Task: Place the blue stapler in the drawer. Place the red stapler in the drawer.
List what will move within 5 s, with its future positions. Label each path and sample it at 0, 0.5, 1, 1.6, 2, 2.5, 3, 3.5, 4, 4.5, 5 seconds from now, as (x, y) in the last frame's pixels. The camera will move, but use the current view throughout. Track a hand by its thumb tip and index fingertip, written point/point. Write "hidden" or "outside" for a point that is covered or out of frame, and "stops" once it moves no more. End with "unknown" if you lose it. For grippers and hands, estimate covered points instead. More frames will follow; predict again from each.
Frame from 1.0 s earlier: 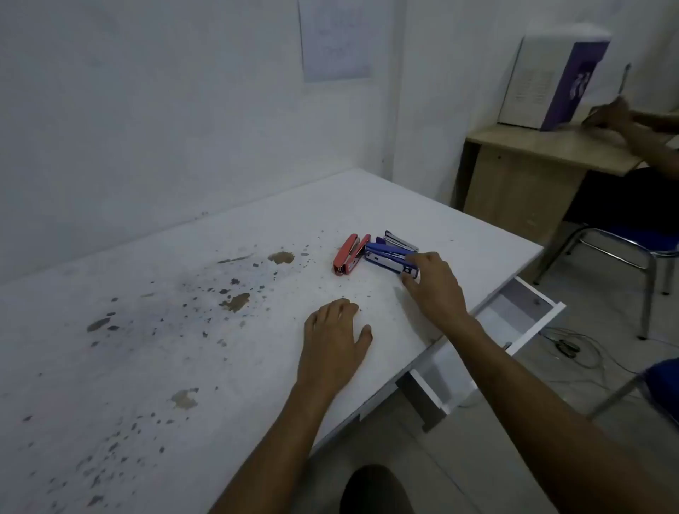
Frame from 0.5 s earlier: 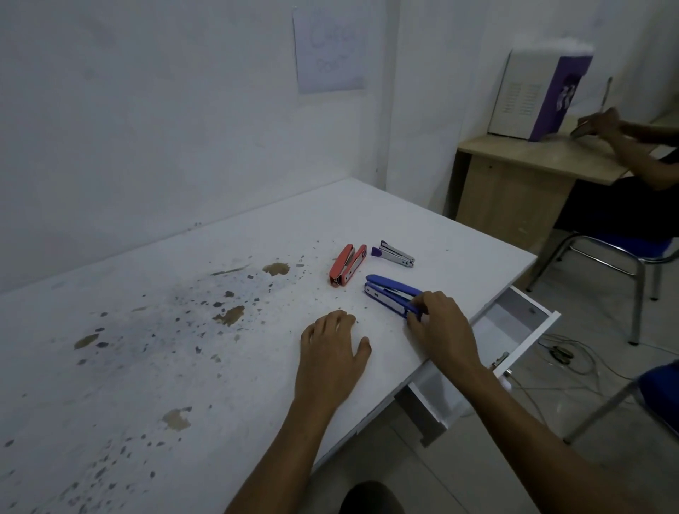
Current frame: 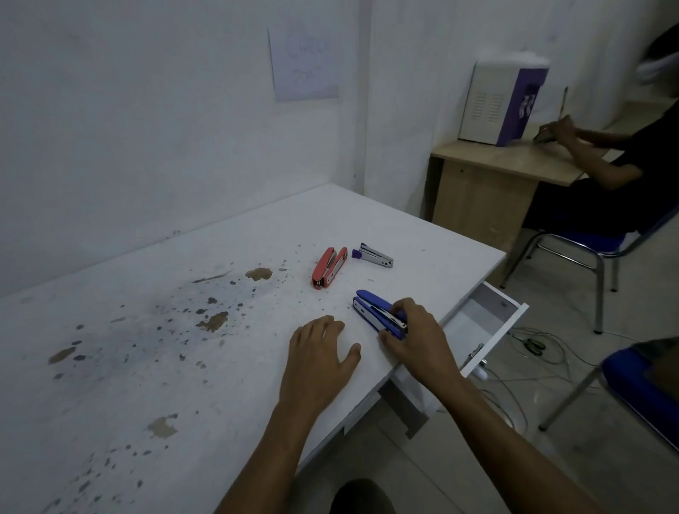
blue stapler: (380, 314) (443, 358) (437, 367) (424, 375) stops
red stapler: (329, 267) (329, 267) (329, 267) (329, 267) (329, 267) (329, 267) (338, 275) (351, 316) (385, 330) (470, 332) (477, 343)
left hand: (359, 344)/(340, 318) (366, 354)/(352, 326) (363, 357)/(352, 330) (362, 354)/(352, 329) (358, 345)/(343, 325) (338, 287)/(318, 274) (330, 290)/(321, 272) (345, 326)/(335, 305) (392, 336)/(374, 318) (477, 337)/(453, 312) (484, 348)/(458, 336)
right hand: (379, 332)/(390, 310) (456, 370)/(460, 353) (438, 379)/(445, 355) (430, 358)/(440, 360) (393, 321)/(399, 303) (388, 307)/(395, 288) (390, 303)/(396, 286) (399, 320)/(398, 303) (481, 370)/(482, 343) (481, 374)/(486, 339) (484, 373)/(488, 339)

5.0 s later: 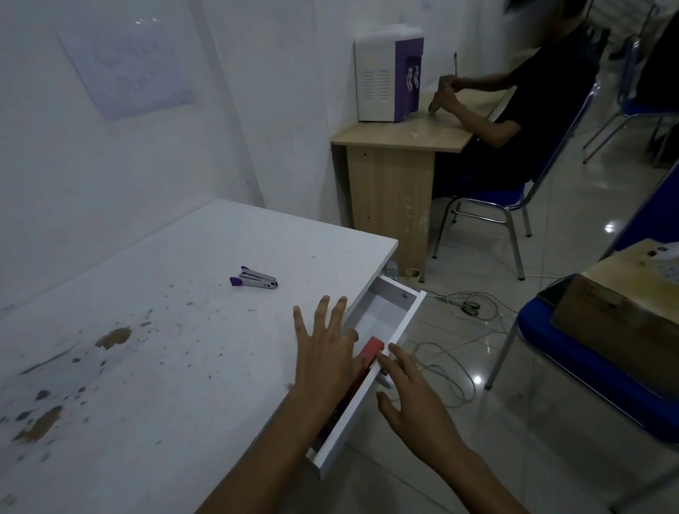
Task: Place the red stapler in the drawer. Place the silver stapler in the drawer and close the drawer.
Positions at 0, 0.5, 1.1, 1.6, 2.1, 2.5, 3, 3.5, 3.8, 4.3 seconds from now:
red stapler: (368, 355) (354, 374) (354, 374) (354, 374) (354, 374) (354, 374) (354, 374) (354, 374) (354, 374) hidden
small silver stapler with purple tip: (255, 279) (255, 279) (255, 280) (283, 288) (380, 325) (367, 317) (360, 322) (360, 322) (360, 322) hidden
white desk drawer: (368, 366) (368, 366) (368, 366) (368, 366) (368, 366) (368, 366) (368, 366) (356, 364) (348, 354) (327, 345)
left hand: (375, 359)/(351, 351) (268, 363)/(259, 341) (264, 356)/(256, 340) (261, 356)/(253, 339) (261, 360)/(253, 344) stops
right hand: (378, 389)/(377, 349) (347, 369)/(345, 349) (263, 289)/(274, 268) (297, 294)/(303, 287) (395, 325)/(397, 321) (374, 319)/(380, 314) (398, 368)/(392, 363) (389, 375)/(385, 374) (375, 359)/(367, 359) (328, 343)/(316, 335)

